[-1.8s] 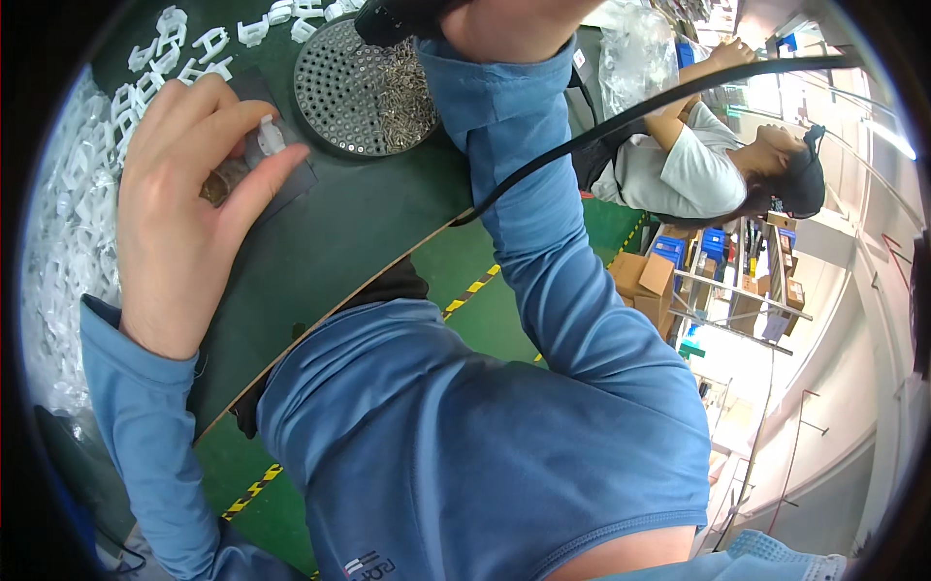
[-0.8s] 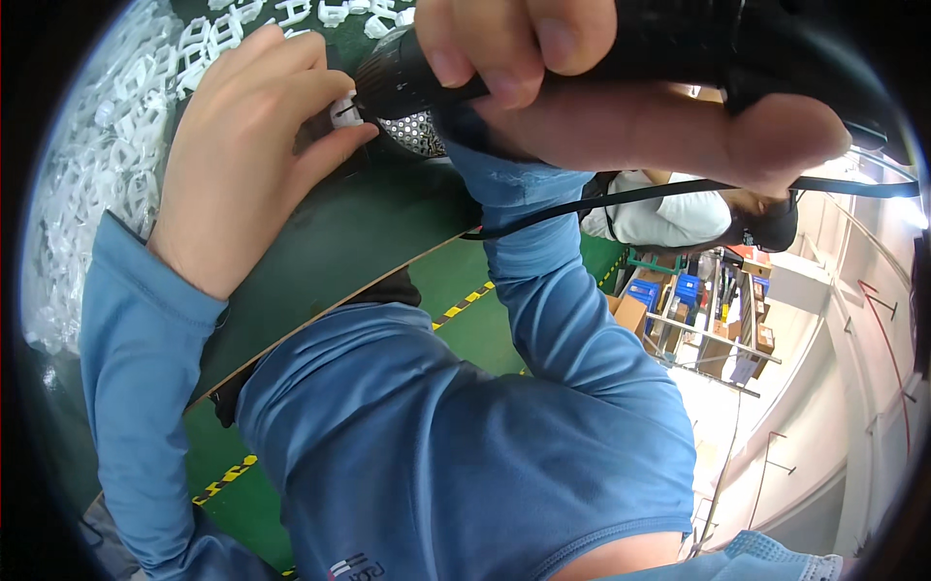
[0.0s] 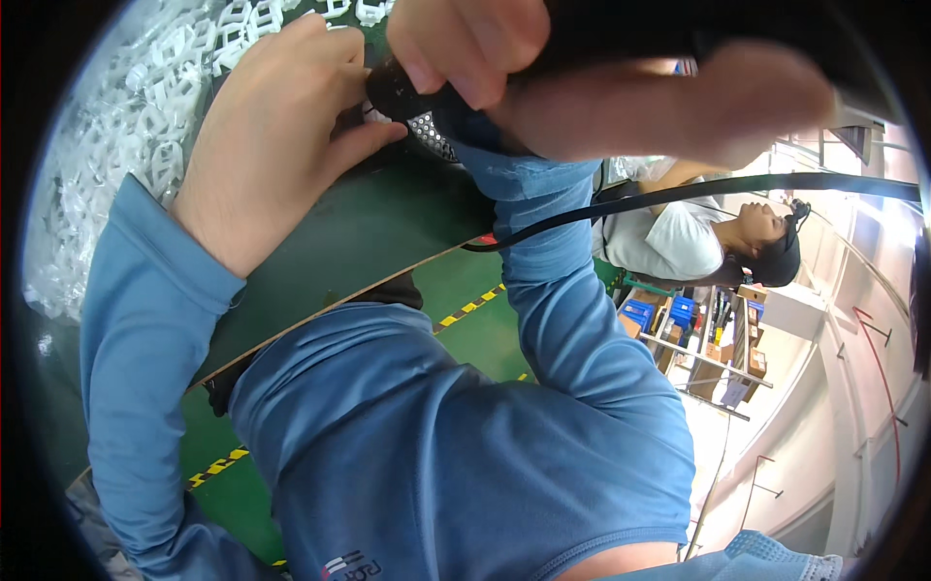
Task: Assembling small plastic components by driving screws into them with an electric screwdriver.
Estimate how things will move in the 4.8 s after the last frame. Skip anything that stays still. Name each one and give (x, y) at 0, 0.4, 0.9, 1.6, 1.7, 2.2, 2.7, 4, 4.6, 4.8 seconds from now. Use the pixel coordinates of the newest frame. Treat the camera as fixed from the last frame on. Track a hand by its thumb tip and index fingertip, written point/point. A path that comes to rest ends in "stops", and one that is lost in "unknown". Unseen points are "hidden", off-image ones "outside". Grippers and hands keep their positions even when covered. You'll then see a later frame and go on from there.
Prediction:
black electric screwdriver: (596, 36) (652, 90) (516, 23) (500, 11) (508, 16) (483, 16) stops
white plastic clip assembly: (374, 115) (369, 75) hidden hidden hidden hidden hidden hidden hidden hidden
small white plastic base: hidden hidden hidden hidden hidden outside (348, 71) (351, 112) stops
left hand: (386, 125)/(372, 94) (355, 88)/(359, 51) outside outside outside outside (310, 106)/(362, 62) outside outside outside

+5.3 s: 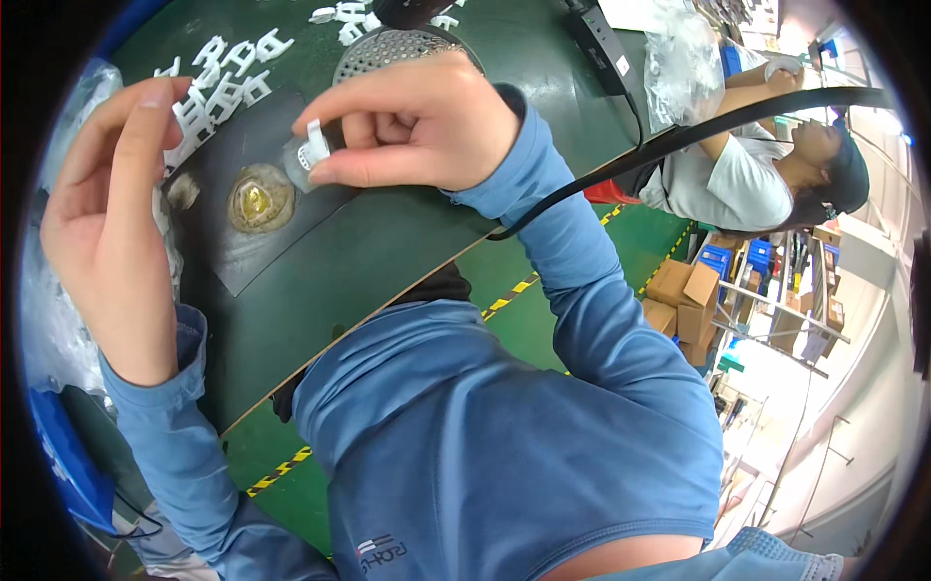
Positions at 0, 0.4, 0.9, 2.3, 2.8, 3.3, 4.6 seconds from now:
black electric screwdriver: (410, 10) hidden hidden hidden hidden (373, 47) (439, 58)
white plastic clip: (317, 142) (316, 149) (325, 103) (310, 151) stops
left hand: (153, 104)/(171, 90) (192, 112)/(199, 94) (267, 163)/(274, 106) (294, 173)/(281, 109) (305, 176)/(291, 135) stops
right hand: (329, 175)/(312, 128) (327, 175)/(300, 137) (315, 143)/(304, 92) unknown

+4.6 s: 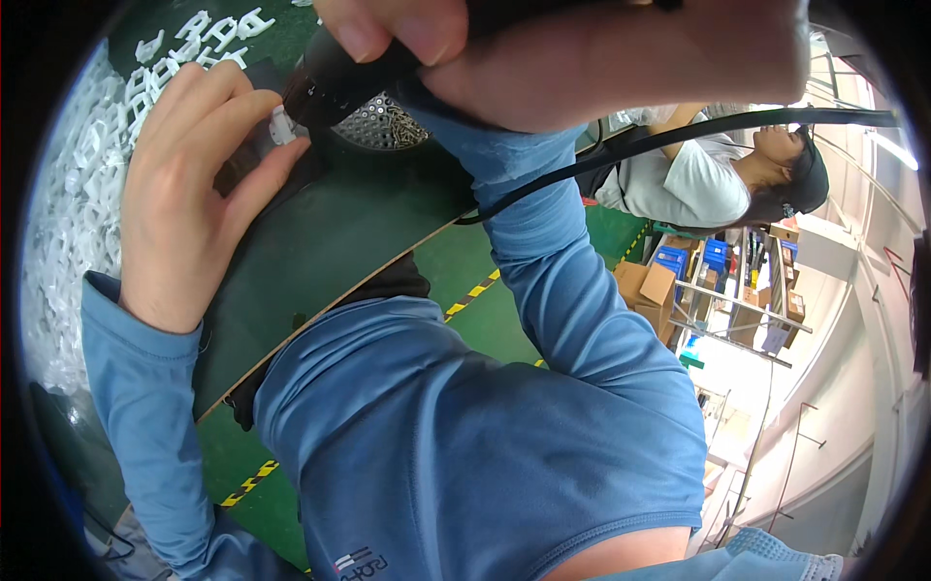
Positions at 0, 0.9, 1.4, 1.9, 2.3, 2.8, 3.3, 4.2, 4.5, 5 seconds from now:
black electric screwdriver: (422, 41) (577, 41) (557, 41) (479, 34) (506, 19) outside (459, 12) (396, 46) (434, 26) (424, 36)
white plastic clip: (282, 126) (284, 126) (284, 125) (284, 122) (295, 116) (302, 100) (286, 121) (259, 154) (284, 123) (274, 139)
left hand: (276, 149)/(268, 102) (273, 135)/(269, 106) (283, 138)/(281, 89) (278, 141)/(270, 92) (287, 136)/(277, 88) (297, 117)/(289, 73) (284, 133)/(277, 94) (260, 172)/(245, 130) (282, 144)/(271, 103) (273, 159)/(262, 116)

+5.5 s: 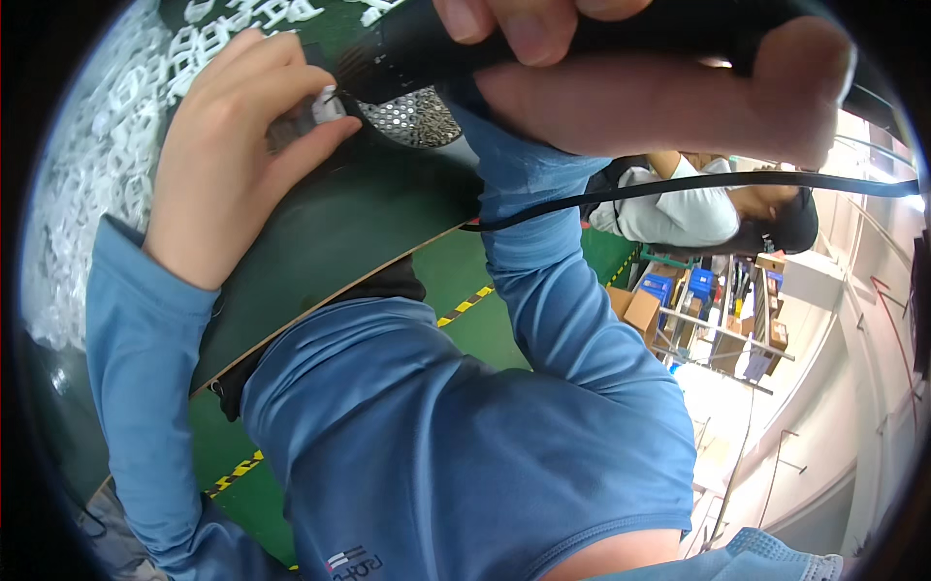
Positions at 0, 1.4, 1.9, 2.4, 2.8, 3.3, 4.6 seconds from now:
black electric screwdriver: (567, 29) (518, 3) (653, 50) outside outside outside outside
white plastic clip: (327, 106) (336, 102) (312, 14) hidden hidden hidden hidden
left hand: (331, 118)/(284, 101) (331, 120)/(333, 69) (295, 23)/(285, 1) outside outside (166, 43)/(170, 43) (172, 51)/(184, 35)

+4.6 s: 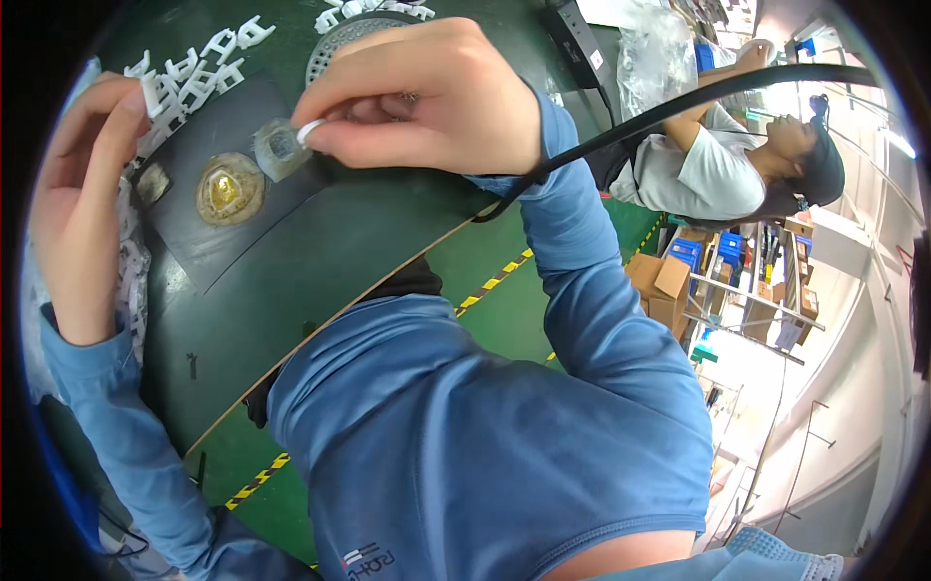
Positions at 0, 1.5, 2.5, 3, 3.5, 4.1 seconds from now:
black electric screwdriver: (400, 4) (400, 4) hidden hidden hidden (422, 38)
small white plastic base: (310, 134) hidden (280, 143) hidden hidden hidden
white plastic clip: (151, 96) (246, 123) (289, 128) (280, 138) stops
left hand: (128, 113)/(138, 92) (211, 140)/(231, 127) (180, 113)/(196, 95) (197, 129)/(205, 98) (278, 161)/(267, 113) (270, 161)/(262, 118)
right hand: (324, 138)/(316, 122) (244, 172)/(224, 105) (294, 168)/(277, 116) (348, 118)/(350, 65) unknown

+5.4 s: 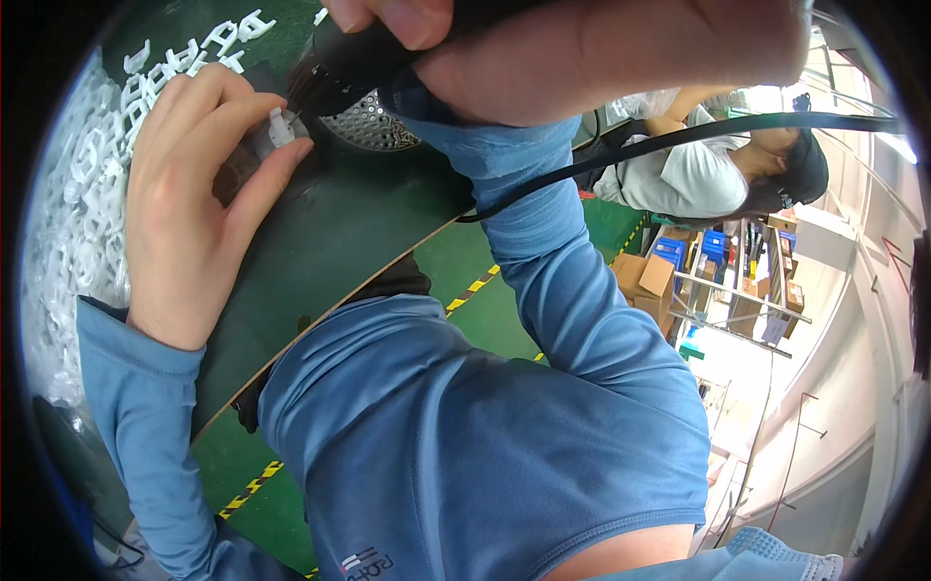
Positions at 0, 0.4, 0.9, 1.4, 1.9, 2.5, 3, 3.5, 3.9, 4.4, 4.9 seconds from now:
black electric screwdriver: (400, 44) (398, 42) (354, 73) (425, 58) (422, 59) (456, 56) (382, 55) (377, 48) (501, 16) (499, 23) (366, 68)

